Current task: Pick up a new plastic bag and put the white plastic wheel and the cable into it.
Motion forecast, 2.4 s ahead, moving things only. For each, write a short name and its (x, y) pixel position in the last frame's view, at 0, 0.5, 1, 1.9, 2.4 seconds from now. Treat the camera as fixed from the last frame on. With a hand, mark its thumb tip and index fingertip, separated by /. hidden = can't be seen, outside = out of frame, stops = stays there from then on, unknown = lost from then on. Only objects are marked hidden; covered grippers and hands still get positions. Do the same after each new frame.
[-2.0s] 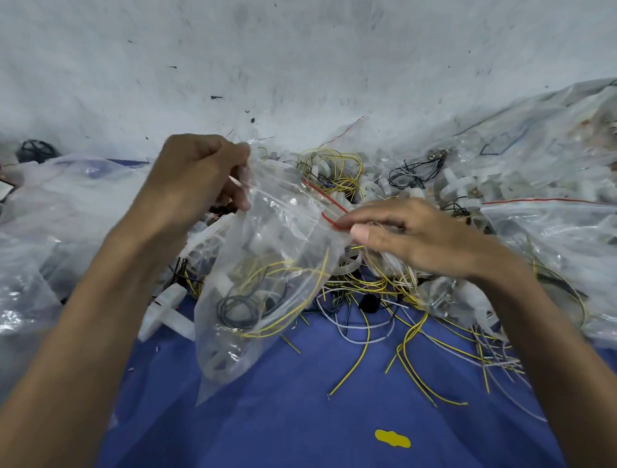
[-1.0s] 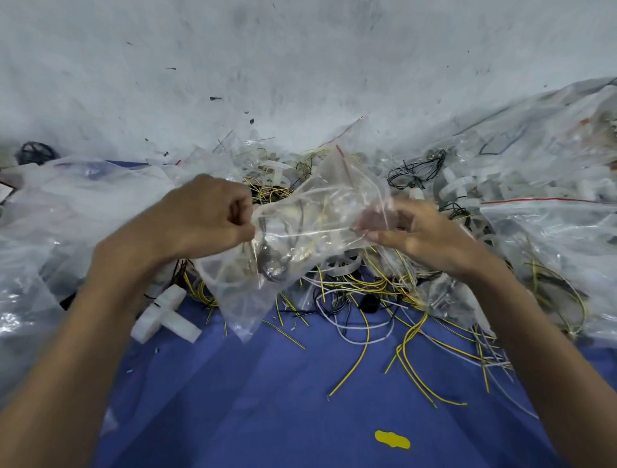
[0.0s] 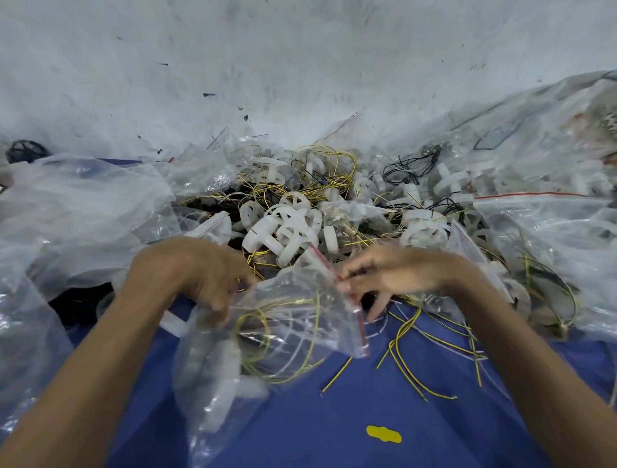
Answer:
small clear packet of metal parts: hidden hidden hidden (383, 178) (364, 165)
left hand: (227, 325)/(249, 309) (318, 279)/(334, 239) (306, 276)/(313, 286) (296, 281)/(304, 294) (306, 281)/(304, 276)
right hand: (337, 289)/(340, 304) (340, 262)/(320, 263) (321, 222)/(336, 197) (403, 174)/(407, 163) (362, 154)/(346, 163)

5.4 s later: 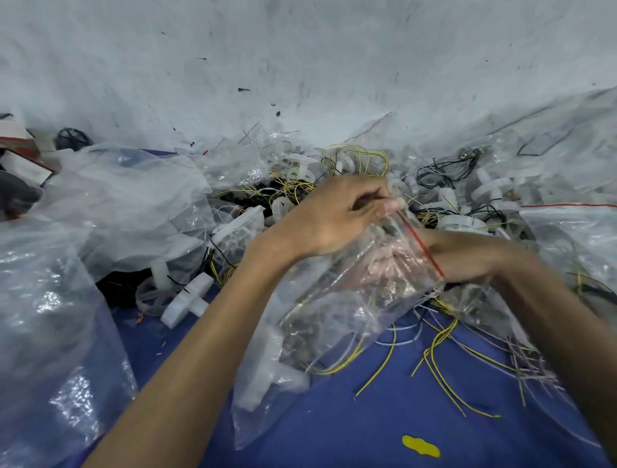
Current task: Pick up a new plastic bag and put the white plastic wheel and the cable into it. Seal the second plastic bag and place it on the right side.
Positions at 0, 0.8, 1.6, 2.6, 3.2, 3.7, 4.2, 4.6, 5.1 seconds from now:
clear zip bag with wheels and yellow cable: (328, 314) (338, 263) (361, 249) (373, 226) (355, 234) (359, 236) (361, 238) stops
left hand: (396, 203)/(383, 219) (333, 186)/(322, 187) (317, 142)/(322, 152) (312, 130)/(315, 129) (319, 152)/(321, 148) (331, 157)/(332, 150) (332, 164)/(330, 162) (350, 168)/(350, 163) (345, 172)/(346, 169)
right hand: (371, 256)/(371, 280) (423, 168)/(407, 170) (429, 172)/(434, 165) (463, 134)/(466, 146) (431, 164)/(431, 170) (417, 174)/(424, 176) (405, 178)/(409, 178) (406, 180)/(407, 181) (423, 173)/(420, 175)

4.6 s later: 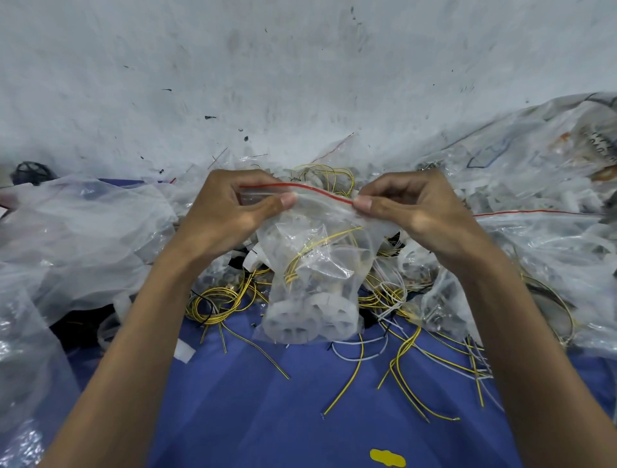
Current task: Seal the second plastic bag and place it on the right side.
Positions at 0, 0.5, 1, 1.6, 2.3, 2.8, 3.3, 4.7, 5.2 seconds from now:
clear zip bag with wheels and yellow cable: (314, 262) (322, 261) (317, 260) (319, 267) (324, 274) (323, 274) (326, 273) (333, 262) (414, 209)
left hand: (299, 195)/(300, 190) (296, 197)/(297, 195) (303, 188)/(301, 183) (319, 200)/(314, 198) (319, 217)/(321, 210) (334, 215)/(327, 214) (330, 207)/(325, 206) (298, 188)/(297, 189) (312, 163)/(300, 144)
right hand: (350, 202)/(351, 203) (370, 194)/(367, 195) (349, 203)/(352, 198) (357, 207)/(361, 208) (342, 218)/(342, 221) (331, 220)/(338, 223) (337, 209)/(333, 210) (361, 188)/(376, 171) (451, 123)/(446, 122)

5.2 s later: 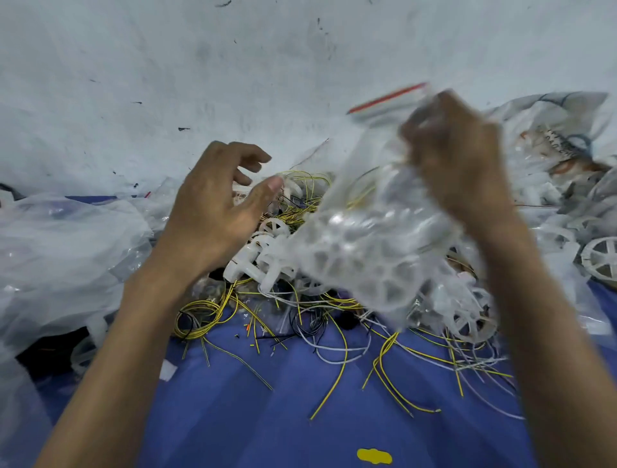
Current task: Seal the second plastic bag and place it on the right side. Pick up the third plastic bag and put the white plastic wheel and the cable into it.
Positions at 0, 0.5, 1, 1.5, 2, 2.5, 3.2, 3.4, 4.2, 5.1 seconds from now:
clear zip bag with wheels and yellow cable: (381, 212) (475, 204) (492, 210) stops
clear zip bag with red seal: hidden hidden hidden hidden (112, 264) (201, 273) (310, 268) (302, 263) (253, 223) (237, 277)
left hand: (281, 173)/(269, 154) (244, 220)/(237, 218) (187, 252)/(172, 237) (148, 237)/(126, 244) (130, 285)/(116, 285) (221, 186)/(236, 166) (313, 315)/(288, 290) (342, 246)/(296, 205) (235, 125)/(230, 158) (252, 238)/(255, 236)
right hand: (411, 129)/(408, 128) (452, 210)/(479, 194) (429, 230)/(462, 203) (433, 224)/(455, 212) (340, 211)/(344, 207) (322, 188)/(299, 221) (327, 224)/(331, 224) (309, 206)/(320, 219) (313, 221)/(324, 211) (303, 278)/(310, 271)

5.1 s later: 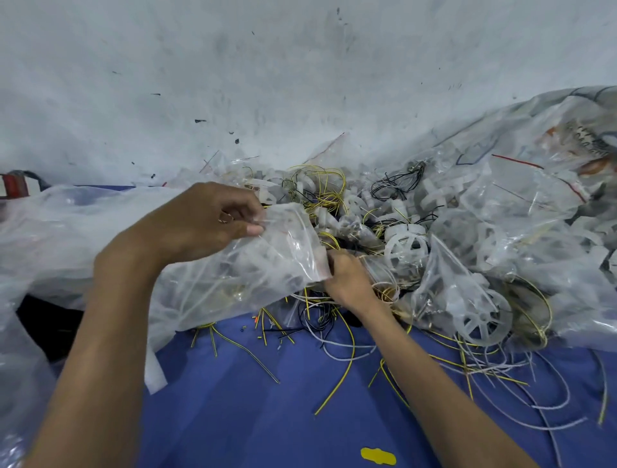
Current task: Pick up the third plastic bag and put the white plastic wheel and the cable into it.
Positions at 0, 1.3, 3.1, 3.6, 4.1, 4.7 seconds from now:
clear zip bag with red seal: (246, 268) (241, 270) (278, 295) (281, 276) (237, 302) (235, 284)
white plastic wheel: hidden (346, 230) (293, 298) (252, 301) (207, 305) (203, 321)
left hand: (263, 230)/(265, 228) (260, 227)/(256, 223) (341, 218)/(340, 227) (318, 232)/(336, 215) (283, 257)/(293, 222) (237, 251)/(260, 224)
right hand: (313, 273)/(320, 266) (343, 190)/(336, 201) (284, 256)/(274, 258) unknown

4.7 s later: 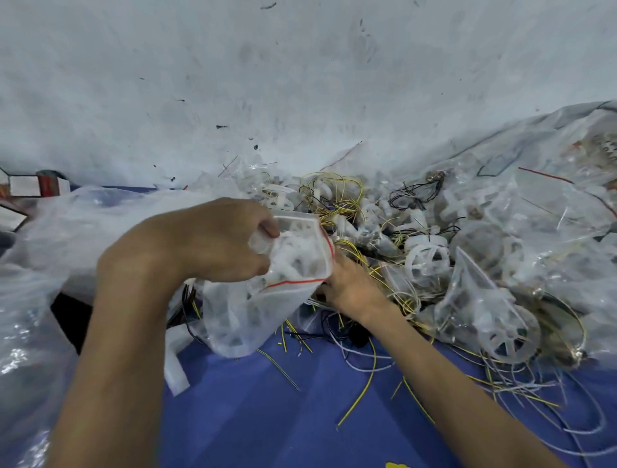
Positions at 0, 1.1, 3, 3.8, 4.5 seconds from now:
clear zip bag with red seal: (262, 290) (268, 303) (290, 310) (278, 298) (285, 314)
white plastic wheel: (234, 326) (252, 323) (263, 345) (255, 358) (254, 362)
white plastic wheel: hidden (312, 253) (280, 312) (274, 322) (280, 326)
black round part with thin cable: (360, 336) (360, 336) hidden (358, 332) (318, 253)
left hand: (266, 257)/(288, 231) (311, 269)/(330, 216) (321, 250)/(358, 217) (254, 239)/(276, 203) (311, 257)/(332, 231)
right hand: (320, 285)/(314, 261) (306, 291)/(301, 250) (299, 277)/(289, 267) (358, 336)/(348, 330) (314, 273)/(305, 246)

